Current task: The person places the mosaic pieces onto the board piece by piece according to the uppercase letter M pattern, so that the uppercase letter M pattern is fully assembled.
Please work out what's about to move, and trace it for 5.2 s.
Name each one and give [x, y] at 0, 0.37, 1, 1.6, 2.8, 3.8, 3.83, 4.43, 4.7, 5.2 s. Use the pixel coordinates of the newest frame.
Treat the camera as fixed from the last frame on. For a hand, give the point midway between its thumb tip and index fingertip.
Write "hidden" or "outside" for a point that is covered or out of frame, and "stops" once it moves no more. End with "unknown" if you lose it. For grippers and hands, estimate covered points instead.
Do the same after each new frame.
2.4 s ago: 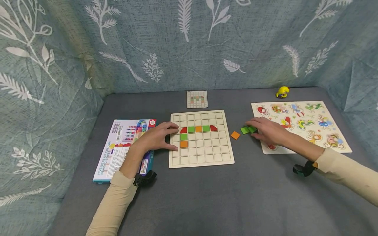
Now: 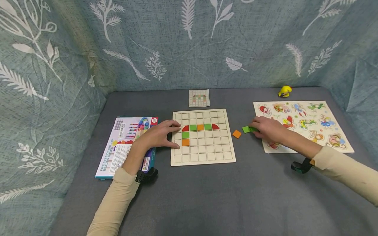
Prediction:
green square mosaic tile: [253, 129] [249, 127] [224, 131] [216, 134] stops
right hand: [242, 130] [237, 128] [214, 132] [206, 135] [206, 136] [207, 136] [207, 136] [226, 137] [233, 137] [227, 137]

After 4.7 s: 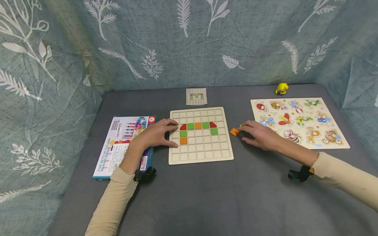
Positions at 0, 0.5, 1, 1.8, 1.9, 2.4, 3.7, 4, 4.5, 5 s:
orange square mosaic tile: [234, 132] [234, 132] [234, 132] [234, 132] [234, 132] [234, 134] [216, 139] stops
right hand: [230, 135] [225, 135] [223, 134] [221, 133] [221, 133] [224, 136] [207, 140] stops

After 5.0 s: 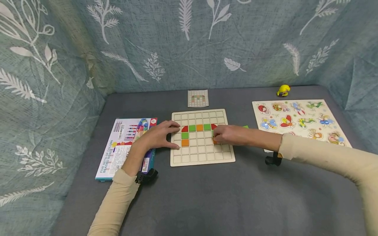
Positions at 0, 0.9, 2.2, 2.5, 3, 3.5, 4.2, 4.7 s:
green square mosaic tile: [246, 128] [246, 128] [246, 128] [245, 128] [245, 130] [225, 130] hidden hidden
right hand: [208, 141] [208, 143] [232, 128] [233, 127] [234, 131] [214, 129] [191, 137] [189, 135]

